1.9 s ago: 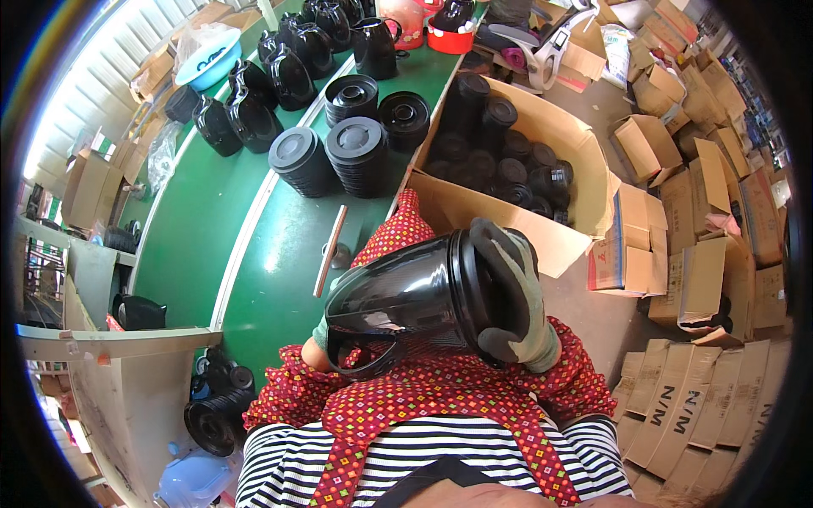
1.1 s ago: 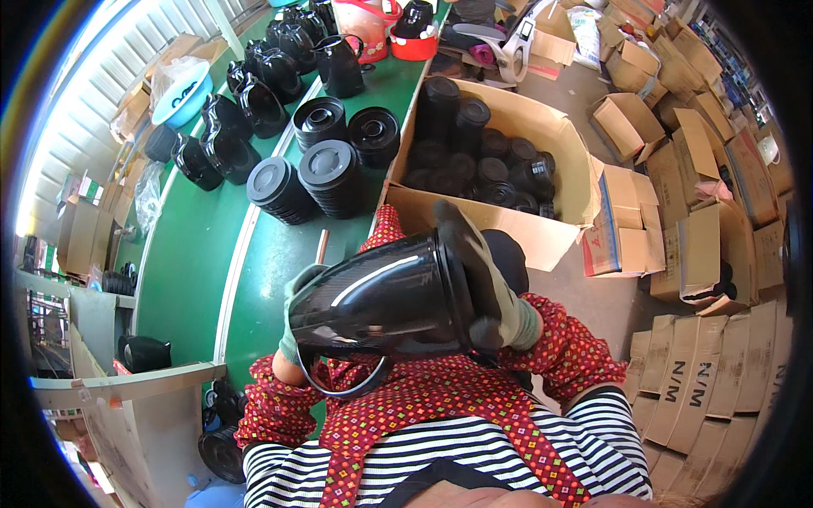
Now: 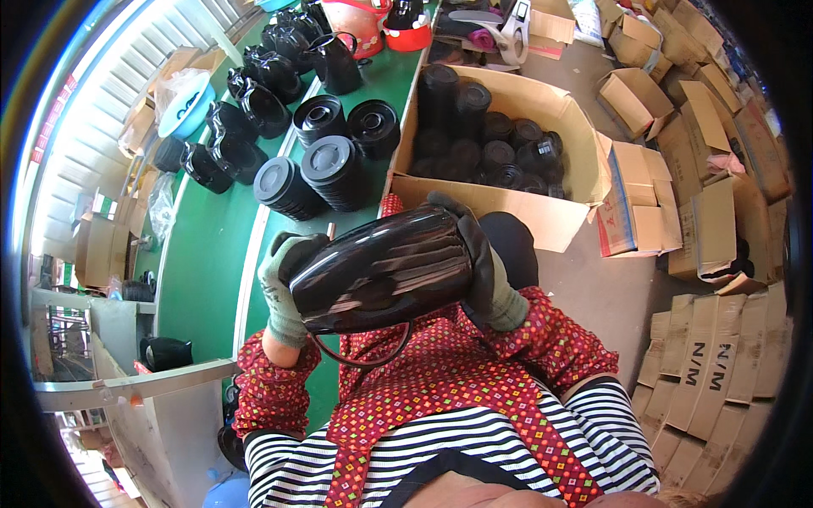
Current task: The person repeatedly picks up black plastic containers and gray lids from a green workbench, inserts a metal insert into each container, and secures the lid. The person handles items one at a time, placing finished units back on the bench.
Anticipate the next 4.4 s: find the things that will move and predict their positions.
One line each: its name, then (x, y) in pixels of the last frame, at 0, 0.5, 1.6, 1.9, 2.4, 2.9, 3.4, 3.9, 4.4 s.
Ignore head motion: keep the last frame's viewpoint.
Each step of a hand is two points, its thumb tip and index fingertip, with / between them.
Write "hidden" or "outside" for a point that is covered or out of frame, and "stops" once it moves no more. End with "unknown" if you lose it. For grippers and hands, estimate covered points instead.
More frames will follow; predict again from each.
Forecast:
black plastic jug: (384, 271) (379, 282) (376, 275) (382, 270) (430, 259) (445, 301) (438, 282) stops
metal T-handle wrench: (332, 231) (332, 231) (332, 231) (332, 231) (332, 231) (327, 260) (385, 146) (403, 129) (424, 113)
round dark gray lid: (467, 254) (446, 265) hidden hidden hidden (435, 258) (422, 224) (419, 233) (415, 240)
left hand: (335, 269)/(324, 242) (371, 289)/(377, 255) (383, 326)/(392, 272) (394, 323)/(396, 269) (444, 348)/(467, 326) (333, 293)/(313, 257) (367, 246)/(365, 196) (471, 241)/(487, 214) (518, 274)/(516, 239)
right hand: (480, 216)/(434, 197) (443, 306)/(425, 235) (425, 314)/(387, 281) (430, 307)/(394, 278) (442, 193)/(426, 212) (461, 262)/(460, 242) (438, 212)/(422, 190) (420, 208)/(405, 205) (418, 236)/(402, 233)

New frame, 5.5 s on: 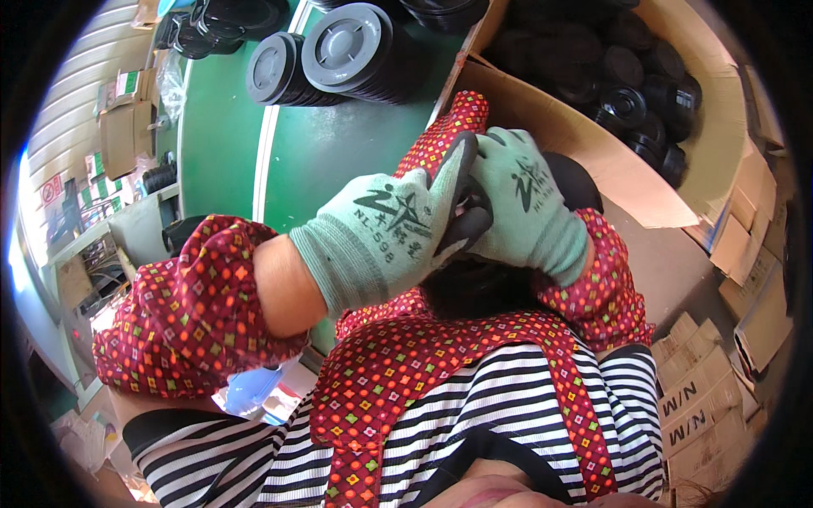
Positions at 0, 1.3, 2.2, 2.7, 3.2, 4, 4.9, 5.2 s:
metal T-handle wrench: (466, 203) (366, 128) (335, 178) (486, 236) (488, 175) (490, 208) (519, 202) (365, 147)
round dark gray lid: (473, 269) (492, 222) (492, 222) (510, 248) (489, 237) (460, 223) (516, 249) (504, 229)
left hand: (458, 229)/(456, 140) (347, 157)/(343, 132) (332, 202)/(321, 174) (401, 341)/(474, 222) (564, 299)/(596, 248) (504, 366)/(537, 333) (377, 244)/(414, 233) (389, 247)/(375, 221)
right hand: (435, 230)/(446, 166) (520, 229)/(528, 174) (571, 219)/(546, 171) (483, 130)/(475, 98) (490, 175)/(468, 152) (469, 198)/(459, 171) (524, 174)/(513, 139) (548, 179)/(543, 135)

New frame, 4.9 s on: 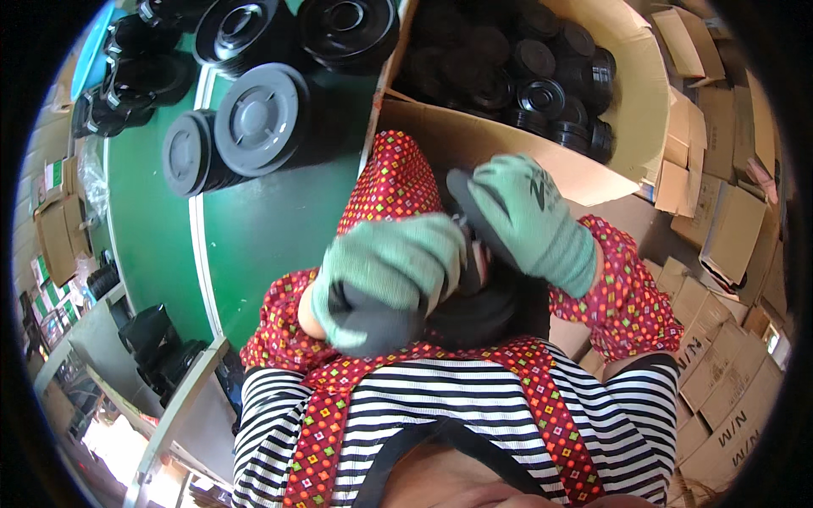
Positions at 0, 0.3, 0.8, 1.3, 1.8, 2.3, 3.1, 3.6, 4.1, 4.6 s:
black plastic jug: (480, 323) (480, 323) (457, 325) (273, 297) (132, 164) (139, 127) stops
black plastic jug: (149, 333) (149, 333) (149, 333) (149, 333) (149, 333) (149, 333) (146, 320) (390, 288) (301, 340) (286, 301)
metal T-handle wrench: (475, 251) (302, 237) (272, 258) (242, 260) stops
round dark gray lid: (483, 295) (466, 281) (459, 275) hidden hidden hidden hidden hidden hidden hidden
round dark gray lid: (260, 118) (260, 118) (260, 118) (260, 118) (260, 118) (260, 118) (260, 118) (260, 118) (260, 118) (273, 84)
left hand: (363, 358)/(387, 323) (361, 330)/(339, 309) (339, 265)/(325, 240) (285, 376)/(277, 345) (139, 176)/(147, 175) (127, 258)/(117, 299) (196, 327)/(175, 332) (267, 332)/(215, 268) (304, 315)/(260, 266) (267, 302)/(280, 260)
right hand: (469, 216)/(451, 184) (500, 223)/(485, 179) (473, 310)/(485, 254) (347, 210)/(300, 211) (331, 251)/(315, 218) (338, 245)/(322, 219) (240, 284)/(214, 209) (473, 273)/(425, 231) (307, 291)/(285, 242) (269, 133)/(248, 67)

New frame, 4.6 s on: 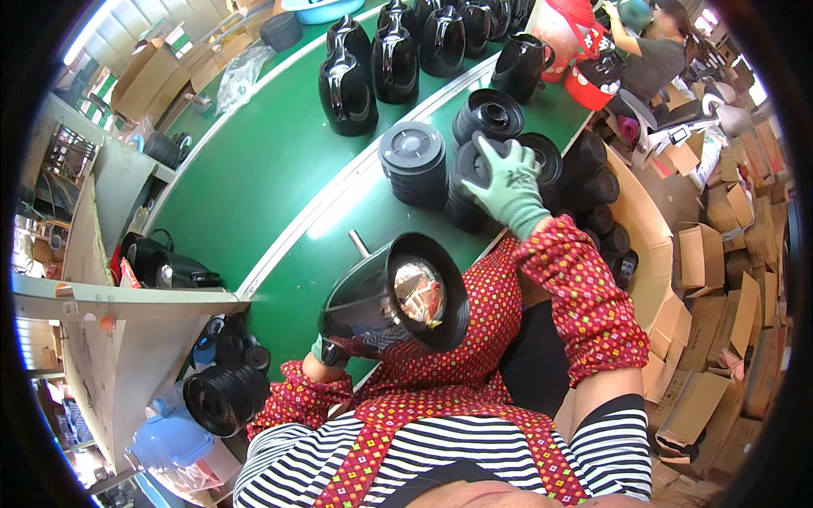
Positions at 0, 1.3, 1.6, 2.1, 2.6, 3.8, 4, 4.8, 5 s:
black plastic jug: (387, 302) (510, 353) (544, 368) (543, 374) (536, 359) (501, 346) (492, 339) (516, 355) (517, 355)
round dark gray lid: (484, 163) (560, 357) (601, 385) (592, 393) (616, 390) (585, 364) (574, 354) hidden hidden
left hand: (366, 293)/(394, 272) (475, 335)/(470, 262) (475, 336)/(466, 250) (480, 333)/(478, 252) (479, 333)/(498, 294) (458, 319)/(470, 279) (421, 310)/(433, 280) (472, 386)/(516, 342) (480, 385)/(514, 353)
right hand: (458, 187)/(477, 140) (570, 325)/(543, 302) (586, 407)/(614, 320) (611, 388)/(595, 309) (553, 436)/(621, 358) (562, 367)/(582, 301) (573, 347)/(570, 300) (513, 387)/(518, 347) (510, 389)/(514, 352)

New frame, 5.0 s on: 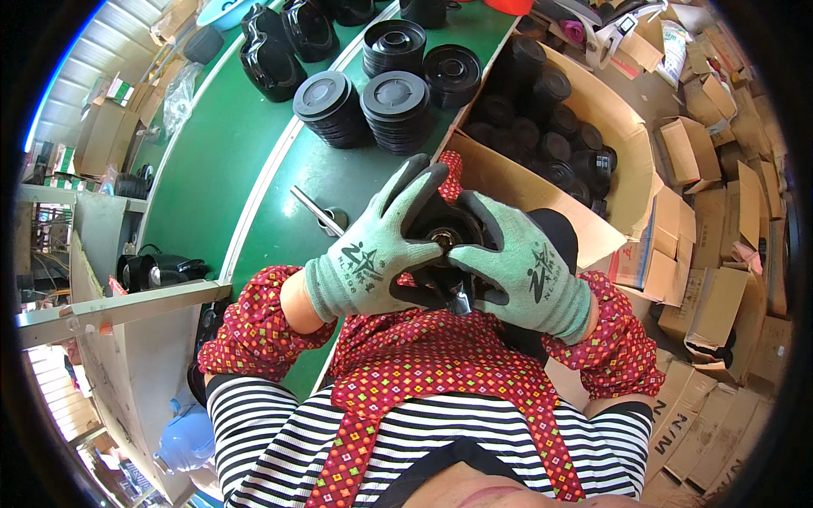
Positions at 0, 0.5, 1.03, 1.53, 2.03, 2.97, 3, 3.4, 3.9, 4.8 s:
black plastic jug: (445, 248) (510, 249) (480, 287) (496, 253) stops
metal T-handle wrench: (324, 216) (324, 216) (335, 218) (476, 169) (535, 165) (530, 168) (530, 168) (528, 169) (518, 162) (491, 188)
round dark gray lid: hidden hidden (485, 232) (515, 202) hidden hidden hidden hidden (522, 218) (493, 250)
left hand: (428, 295)/(450, 249) (441, 324)/(434, 262) (309, 236)/(329, 203) (445, 191)/(472, 137) (567, 277)/(581, 239) (567, 136)/(568, 170) (575, 133)/(574, 159) (557, 278)/(552, 259) (503, 187)/(495, 202) (476, 206)/(470, 194)
right hand: (465, 295)/(446, 248) (573, 220)/(560, 203) (493, 248)/(487, 222) (490, 171)/(476, 146) (495, 203)/(488, 182) (492, 216)/(482, 190) (491, 217)/(480, 192) (486, 231)/(484, 198) (486, 230)/(505, 206) (468, 222)/(491, 199)

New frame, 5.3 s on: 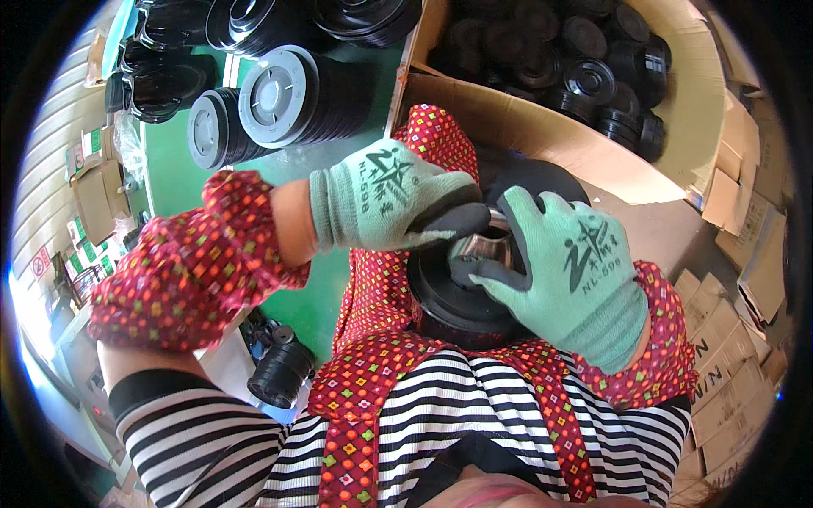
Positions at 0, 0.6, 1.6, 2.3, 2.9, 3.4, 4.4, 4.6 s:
black plastic jug: (464, 324) (464, 324) (464, 338) (460, 345) (491, 331) (476, 321) (467, 305) (486, 297)
metal T-handle wrench: (483, 239) (322, 188) (294, 260) stops
round dark gray lid: (460, 282) (489, 267) (479, 251) (472, 282) (502, 282) (496, 257) (489, 260) (533, 250)
left hand: (443, 240)/(468, 200) (298, 229)/(298, 203) (338, 222)/(347, 139) (344, 210)/(410, 143) (324, 171)/(366, 108) (339, 224)/(454, 156) (393, 185)/(417, 114) (350, 271)/(339, 208)
right hand: (467, 271)/(508, 221) (554, 255)/(562, 200) (539, 263)/(515, 203) (519, 324)/(494, 296) (708, 296)/(708, 227) (548, 262)/(501, 228) (471, 329)/(457, 216) (514, 294)/(499, 211)

